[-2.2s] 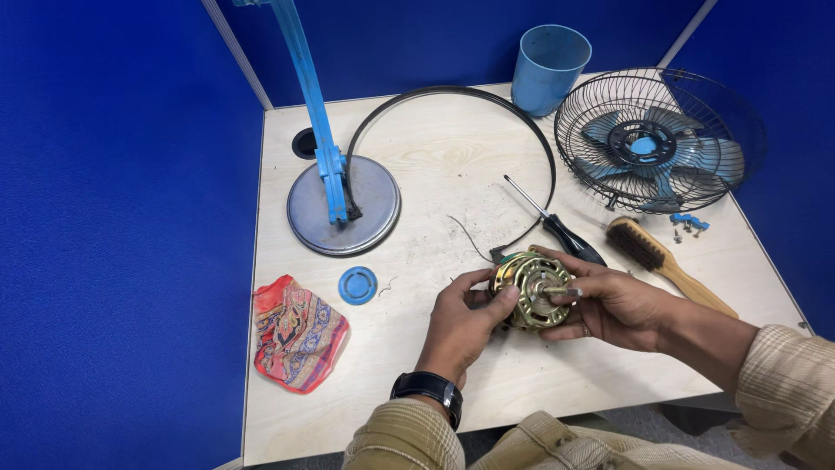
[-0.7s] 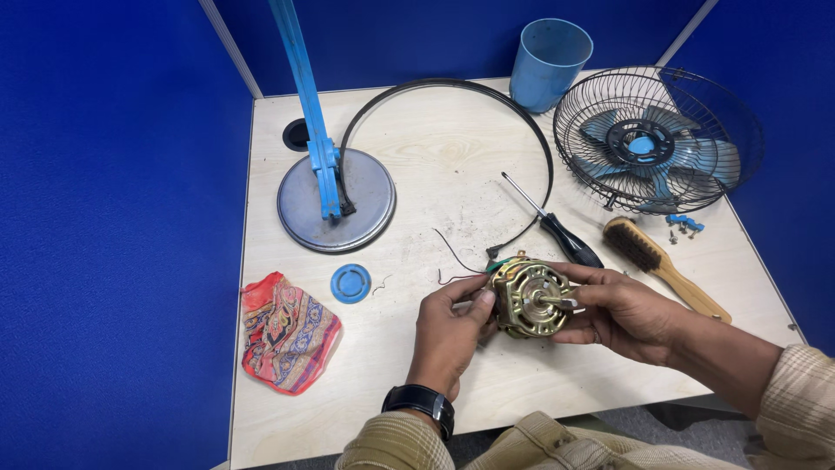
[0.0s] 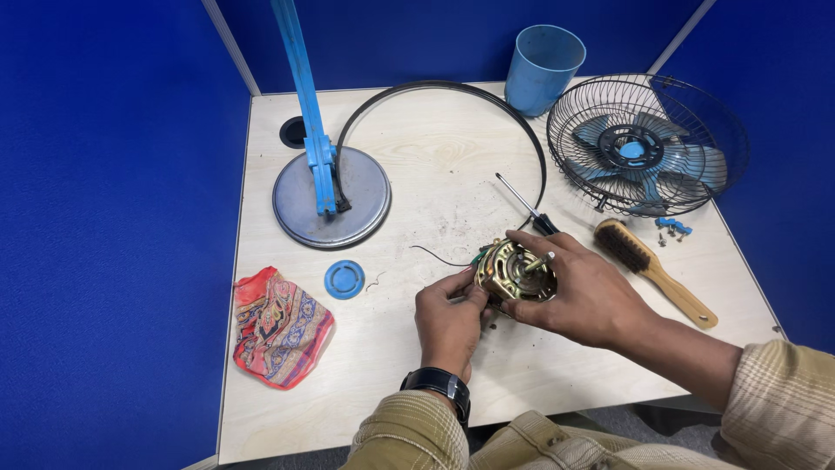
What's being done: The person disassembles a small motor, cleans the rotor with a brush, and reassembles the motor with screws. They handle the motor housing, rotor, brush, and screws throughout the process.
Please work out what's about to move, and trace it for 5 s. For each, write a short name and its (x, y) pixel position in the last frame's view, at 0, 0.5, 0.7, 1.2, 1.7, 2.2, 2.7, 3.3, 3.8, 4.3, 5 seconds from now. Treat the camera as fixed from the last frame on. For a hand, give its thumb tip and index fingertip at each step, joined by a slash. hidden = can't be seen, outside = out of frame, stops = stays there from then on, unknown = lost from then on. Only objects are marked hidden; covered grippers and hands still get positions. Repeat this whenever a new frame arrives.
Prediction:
brass-colored fan motor with wires: (514, 273) (514, 273) (514, 276) (515, 274) (515, 296) (524, 291) (525, 286) (534, 292) (541, 264) (537, 268) (520, 263)
left hand: (483, 287)/(483, 269) (479, 277)/(478, 268) (477, 280)/(475, 276) (479, 276)/(475, 275) (476, 306)/(474, 295) (448, 180)/(462, 204) (449, 138)/(451, 163) (494, 264)/(485, 255) (447, 237)/(400, 215) (515, 228)/(491, 227) (475, 228)/(505, 246)
right hand: (507, 316)/(515, 228) (503, 320)/(505, 230) (516, 322)/(508, 234) (544, 250)/(525, 264) (529, 291)/(514, 267) (535, 309)/(518, 252) (553, 290)/(524, 245) (552, 316)/(522, 249) (540, 305)/(541, 227) (541, 305)/(546, 236) (536, 297)/(535, 234)

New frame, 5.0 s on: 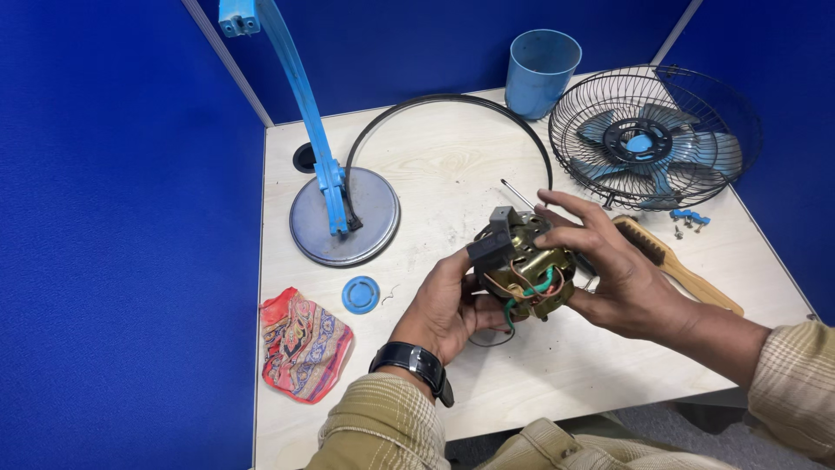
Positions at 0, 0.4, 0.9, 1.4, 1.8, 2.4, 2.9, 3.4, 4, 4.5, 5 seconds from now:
brass-colored fan motor with wires: (524, 268) (493, 265) (496, 252) (501, 274) (518, 276) (514, 277) (515, 279) (522, 277) (518, 274) (507, 274) (517, 282)
left hand: (477, 236)/(511, 251) (482, 258)/(463, 257) (502, 252)/(462, 250) (489, 260)/(477, 269) (491, 259)/(492, 269) (499, 256)/(492, 269) (496, 266)/(505, 281) (506, 259)/(509, 278) (514, 283)/(480, 249) (475, 315)/(493, 249) (491, 283)/(448, 257)
right hand: (544, 300)/(534, 239) (534, 290)/(528, 229) (519, 269)/(545, 241) (556, 222)/(528, 235) (541, 242)/(527, 279) (541, 250)/(520, 263) (542, 255)/(519, 269) (551, 254)/(527, 267) (552, 266)/(516, 248) (557, 248)/(513, 241) (534, 273)/(527, 245)

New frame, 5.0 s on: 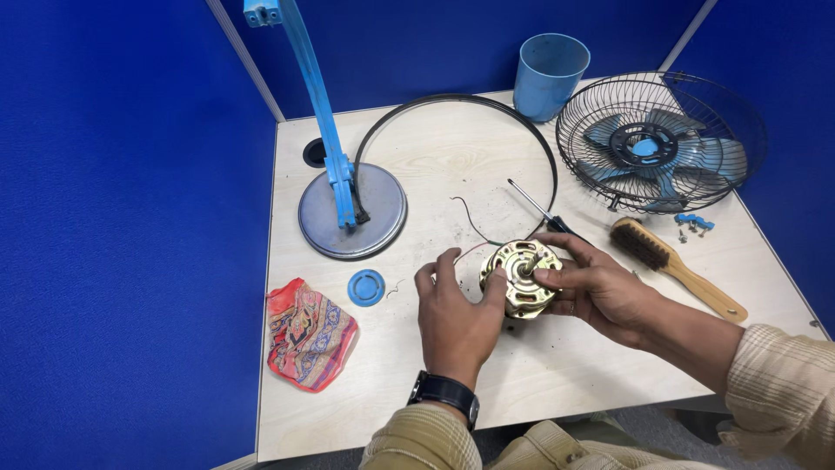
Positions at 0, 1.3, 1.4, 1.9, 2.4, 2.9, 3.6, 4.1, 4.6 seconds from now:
left hand: (496, 278)/(453, 252) (500, 257)/(509, 277) (502, 257)/(511, 280) (485, 261)/(489, 284) (514, 303)/(496, 287) (539, 296)/(493, 284) (540, 299)/(489, 284) (540, 296)/(502, 289) (539, 297)/(492, 285)
right hand: (539, 268)/(532, 242) (534, 274)/(517, 288) (535, 275)/(517, 288) (523, 289)/(528, 280) (516, 313)/(563, 271) (558, 295)/(555, 275) (555, 274)/(561, 257) (551, 275)/(555, 266) (554, 283)/(548, 241)

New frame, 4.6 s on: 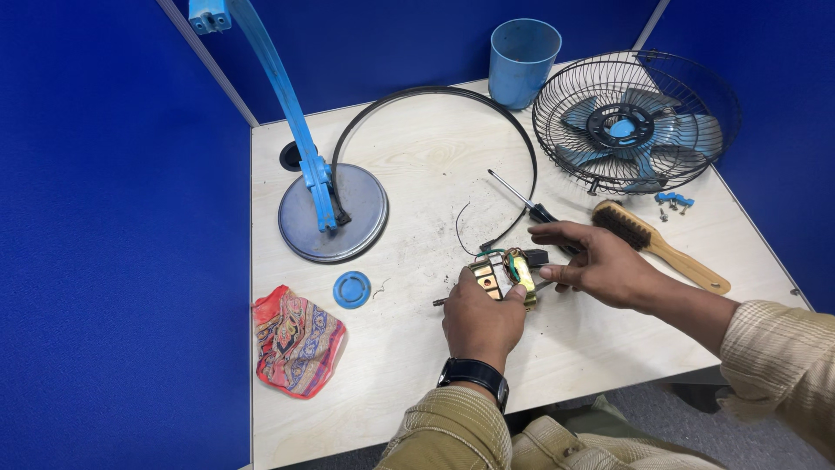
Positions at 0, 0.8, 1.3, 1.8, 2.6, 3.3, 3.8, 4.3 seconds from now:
brass-colored fan motor with wires: (504, 278) (507, 279) (503, 285) (504, 286) (548, 293) stops
small metal screw: hidden hidden hidden (593, 276) (560, 251) (541, 244) (537, 253) (540, 254)
left hand: (524, 291)/(478, 281) (523, 308)/(471, 266) (517, 316)/(483, 281) (472, 286)/(460, 300) (563, 260)/(559, 242) (535, 247)/(531, 248) (533, 256)/(527, 258) (532, 259)/(526, 263)
right hand: (539, 276)/(531, 234) (528, 296)/(539, 270) (568, 287)/(569, 278) (600, 281)/(608, 272) (569, 239)/(565, 246) (553, 222)/(548, 240) (553, 243)/(542, 255) (558, 233)/(545, 248)

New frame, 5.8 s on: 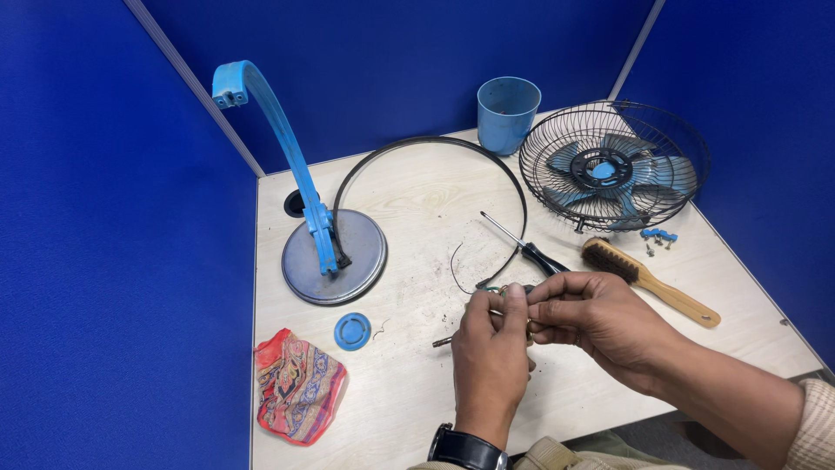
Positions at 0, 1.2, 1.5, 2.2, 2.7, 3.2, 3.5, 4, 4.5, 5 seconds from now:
brass-colored fan motor with wires: (515, 311) (515, 311) (515, 311) (507, 319) (506, 322) (508, 324) (509, 326) (514, 326) stops
small metal screw: (527, 313) (531, 310) (525, 315) (522, 304) (499, 287) (516, 292) (511, 290) (500, 299) (509, 293) (518, 288)
left hand: (514, 297)/(518, 324) (525, 305)/(520, 306) (509, 293)/(519, 322) (479, 296)/(490, 317) (507, 326)/(492, 329) (498, 335)/(487, 332) (487, 313)/(480, 316) (499, 315)/(491, 308) (509, 327)/(499, 326) (508, 325)/(491, 308)
right hand: (535, 306)/(528, 304) (545, 301)/(536, 300) (536, 312)/(529, 310) (536, 300)/(529, 300) (506, 290)/(503, 287) (523, 292)/(527, 284) (520, 291)/(516, 281) (510, 295)/(501, 284) (533, 312)/(526, 304) (541, 319)/(523, 304)

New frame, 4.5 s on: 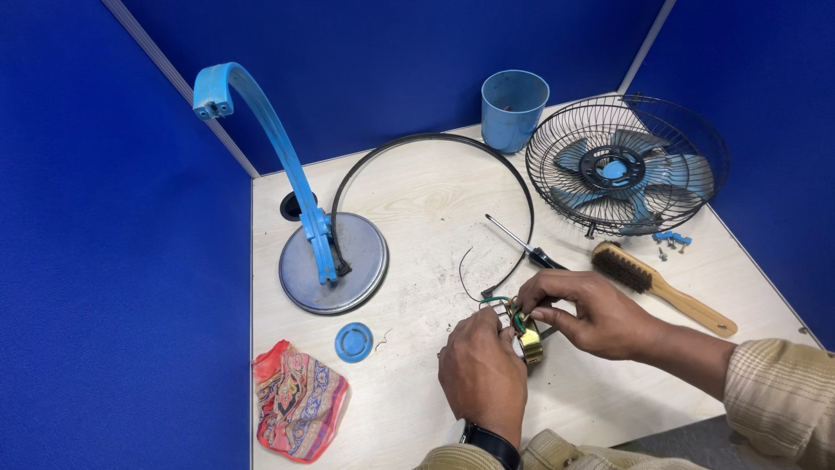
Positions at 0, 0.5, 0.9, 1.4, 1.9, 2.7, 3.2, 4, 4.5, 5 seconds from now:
small metal screw: (509, 298) (518, 293) (525, 288) (495, 293) (499, 296) (509, 270) (521, 256) (508, 268) (500, 277) (501, 281)
left hand: (509, 333)/(499, 331) (508, 331)/(490, 314) (470, 314)/(468, 313) (491, 296)/(491, 293) (494, 303)/(497, 296) (464, 298)/(462, 298) (480, 289)/(477, 289) (523, 333)/(528, 318) (491, 307)/(490, 300) (488, 270)/(492, 270)
right hand: (533, 317)/(526, 309) (542, 324)/(523, 309) (537, 293)/(536, 287) (500, 302)/(504, 301) (512, 297)/(501, 280) (516, 272)/(513, 269) (527, 254)/(524, 258) (525, 291)/(515, 285) (506, 273)/(498, 269) (503, 271)/(493, 274)

